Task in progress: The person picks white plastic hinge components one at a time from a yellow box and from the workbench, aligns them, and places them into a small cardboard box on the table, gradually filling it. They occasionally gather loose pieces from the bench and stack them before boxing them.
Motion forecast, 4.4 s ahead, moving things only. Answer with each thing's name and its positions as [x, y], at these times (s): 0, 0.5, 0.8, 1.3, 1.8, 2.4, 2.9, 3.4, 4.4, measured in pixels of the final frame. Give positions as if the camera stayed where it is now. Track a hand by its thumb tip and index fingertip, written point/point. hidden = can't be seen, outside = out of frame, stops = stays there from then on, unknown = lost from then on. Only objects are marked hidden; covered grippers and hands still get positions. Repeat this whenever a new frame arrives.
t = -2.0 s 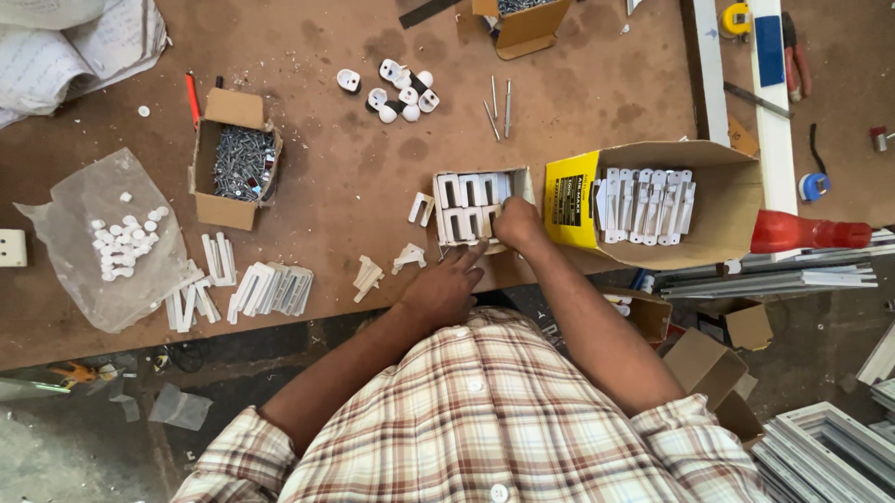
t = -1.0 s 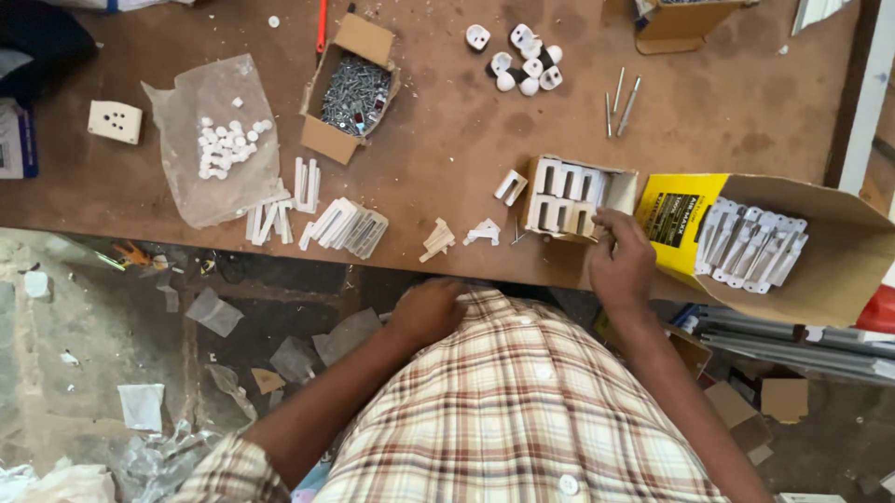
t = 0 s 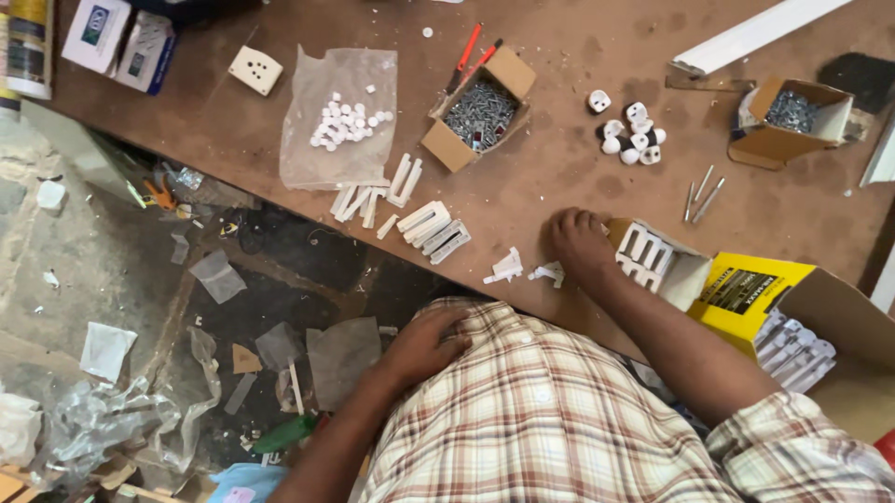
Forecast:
white slotted plastic hinge block: hidden hidden hidden hidden hidden [580, 266] [615, 279] [609, 296] [662, 276]
left hand: [466, 343]/[465, 313] [467, 341]/[465, 309] [470, 340]/[469, 309] [477, 342]/[476, 315] [487, 303]/[486, 287] [587, 259]/[586, 245] [631, 276]/[631, 252] [649, 297]/[647, 268] [573, 302]/[583, 258]
right hand: [565, 236]/[562, 207] [575, 214]/[578, 205] [581, 237]/[591, 210] [580, 226]/[585, 215] [549, 247]/[551, 221] [602, 301]/[637, 245] [643, 315]/[704, 260] [652, 312]/[647, 303] [678, 260]/[689, 262]

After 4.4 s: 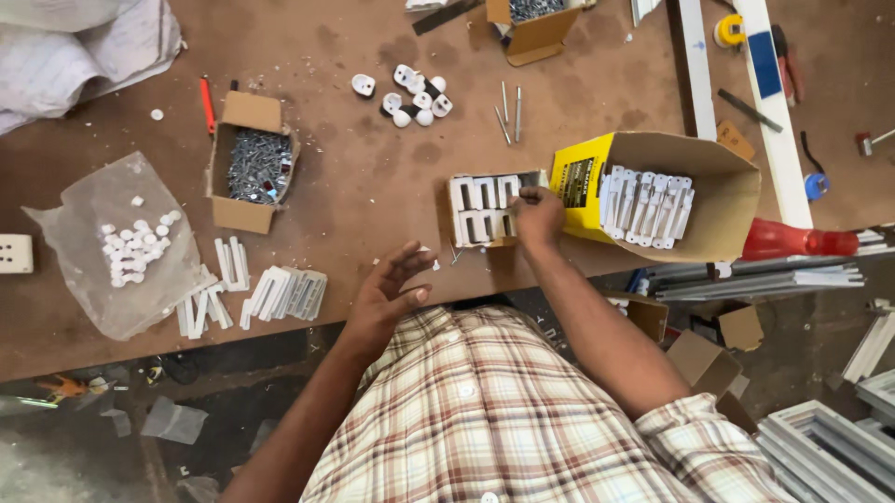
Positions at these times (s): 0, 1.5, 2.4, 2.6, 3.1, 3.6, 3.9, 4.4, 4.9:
right hand: [508, 190]/[519, 184] [510, 189]/[515, 181] [509, 180]/[517, 171] [507, 177]/[512, 165] [500, 182]/[512, 168] [510, 186]/[513, 172] [506, 184]/[514, 171] [513, 186]/[518, 184] [503, 189]/[512, 180]

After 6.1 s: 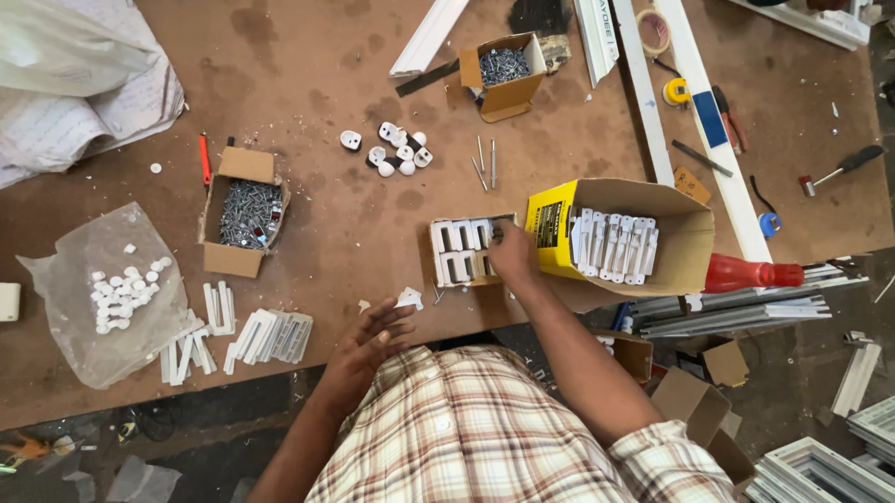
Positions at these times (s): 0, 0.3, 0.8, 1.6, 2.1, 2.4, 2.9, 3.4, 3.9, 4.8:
stack of flat white U-shaped plastic pieces: [292, 338] [292, 338] [292, 338] [292, 338] [292, 338] [292, 338] [286, 339] [294, 338] [317, 320] [323, 299]
small white L-shaped plastic piece: [410, 299] [410, 299] [410, 299] [372, 320] [338, 339] [281, 376] outside stops
left hand: [384, 334]/[394, 302] [390, 334]/[398, 302] [387, 325]/[394, 299] [360, 355]/[349, 338] [340, 392]/[328, 375] [282, 394]/[265, 375] [288, 364]/[280, 350] [300, 364]/[285, 350] [323, 347]/[296, 329] [339, 313]/[323, 272]
right hand: [491, 234]/[489, 216] [486, 241]/[489, 223] [492, 237]/[493, 227] [387, 320]/[377, 308] [392, 308]/[383, 300] [333, 324]/[321, 299] [269, 337]/[259, 322] [285, 339]/[276, 322] [311, 319]/[300, 304] [385, 279]/[383, 260]

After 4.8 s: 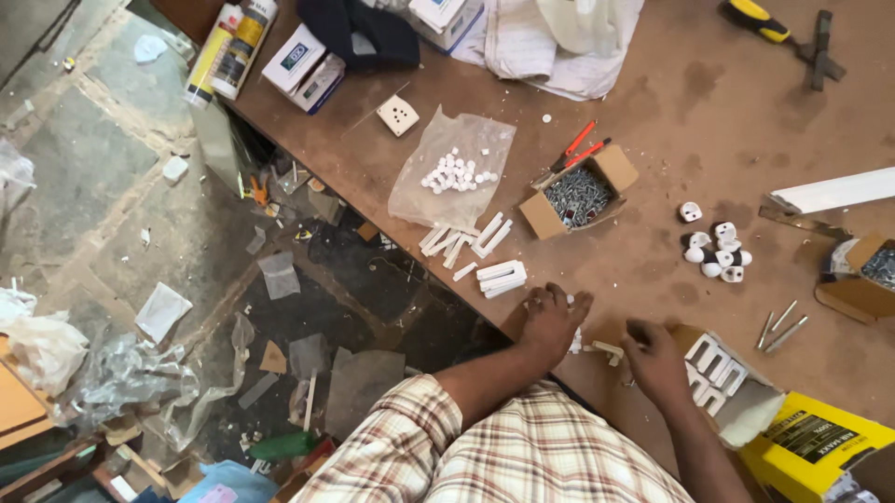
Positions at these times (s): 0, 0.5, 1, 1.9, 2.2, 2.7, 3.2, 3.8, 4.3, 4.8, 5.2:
stack of flat white U-shaped plastic pieces: [557, 300] [559, 298] [562, 296] [593, 351] [631, 403] [716, 426] [727, 436] [655, 416] [704, 435] [674, 396] [707, 423]
left hand: [565, 323]/[589, 286] [568, 323]/[585, 292] [561, 324]/[581, 294] [612, 365]/[622, 339] [652, 418]/[663, 385] [753, 466]/[748, 398] [772, 487]/[772, 423] [677, 434]/[702, 401] [731, 453]/[748, 410] [718, 423]/[720, 381] [763, 467]/[770, 411]
right hand: [623, 335]/[631, 320] [653, 369]/[656, 356] [654, 377]/[658, 369] [648, 420]/[650, 405] [685, 424]/[686, 396] [792, 457]/[794, 422] [794, 484]/[797, 441] [709, 452]/[719, 435] [769, 471]/[766, 450] [761, 458]/[758, 449] [767, 440]/[768, 427]

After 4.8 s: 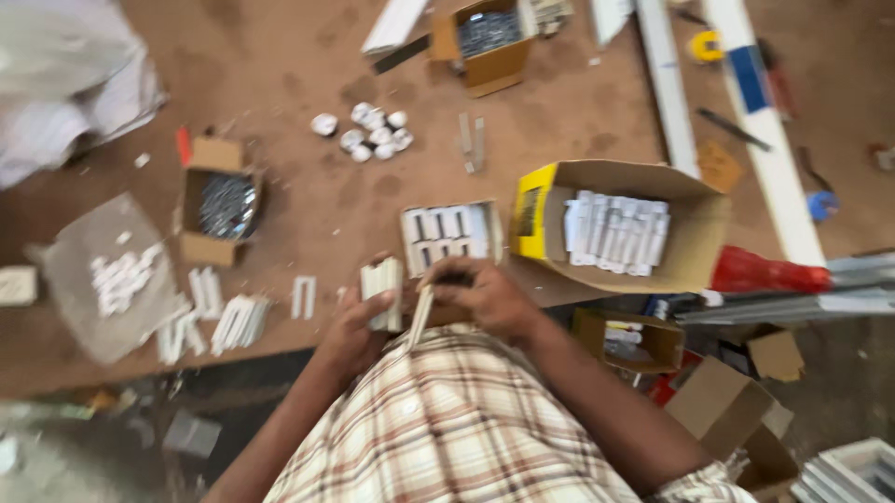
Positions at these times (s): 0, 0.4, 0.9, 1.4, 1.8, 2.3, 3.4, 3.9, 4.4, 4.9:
stack of flat white U-shaped plastic pieces: [383, 292] [394, 300] [390, 306] [400, 302] [404, 316] [394, 288] [370, 303] [368, 303] [345, 308] [372, 302]
left hand: [391, 298]/[390, 255] [406, 316]/[401, 259] [398, 317]/[392, 273] [418, 321]/[397, 273] [420, 340]/[391, 283] [425, 315]/[404, 249] [389, 314]/[391, 258] [393, 321]/[382, 244] [366, 309]/[338, 266] [350, 287]/[362, 267]
right hand: [432, 294]/[427, 290] [421, 280]/[416, 269] [404, 312]/[401, 283] [409, 303]/[414, 256] [403, 342]/[401, 269] [427, 292]/[422, 237] [381, 355]/[361, 267] [374, 353]/[361, 273] [392, 318]/[394, 286] [409, 303]/[413, 294]

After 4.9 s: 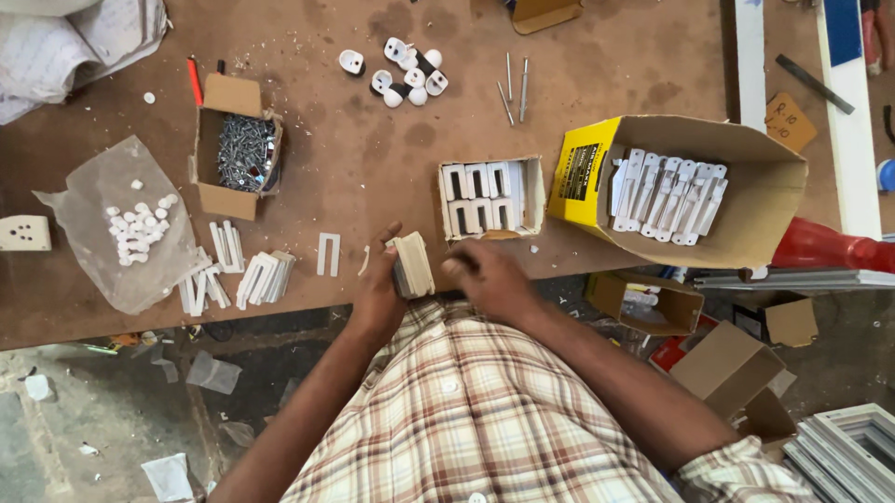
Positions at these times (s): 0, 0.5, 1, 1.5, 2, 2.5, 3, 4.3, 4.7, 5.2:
stack of flat white U-shaped plastic pieces: [411, 265] [401, 262] [383, 265] [379, 271] [380, 277] [375, 275] [368, 276] [359, 279] [361, 282] [369, 285]
white slotted plastic hinge block: hidden hidden hidden hidden hidden hidden hidden hidden [488, 178] [490, 210]
left hand: [390, 250]/[400, 227] [378, 248]/[385, 229] [359, 253]/[369, 233] [356, 257]/[366, 238] [358, 262]/[370, 243] [353, 262]/[364, 245] [344, 261]/[357, 244] [332, 268]/[346, 245] [334, 271]/[349, 252] [346, 273]/[362, 255]
right hand: [451, 268]/[455, 259] [493, 248]/[496, 243] [486, 239]/[492, 236] [476, 213]/[483, 211] [463, 197]/[477, 198] [487, 196]/[499, 198] [483, 198]/[495, 193] [461, 196]/[474, 194] [495, 189]/[505, 191] [498, 221]/[510, 220]

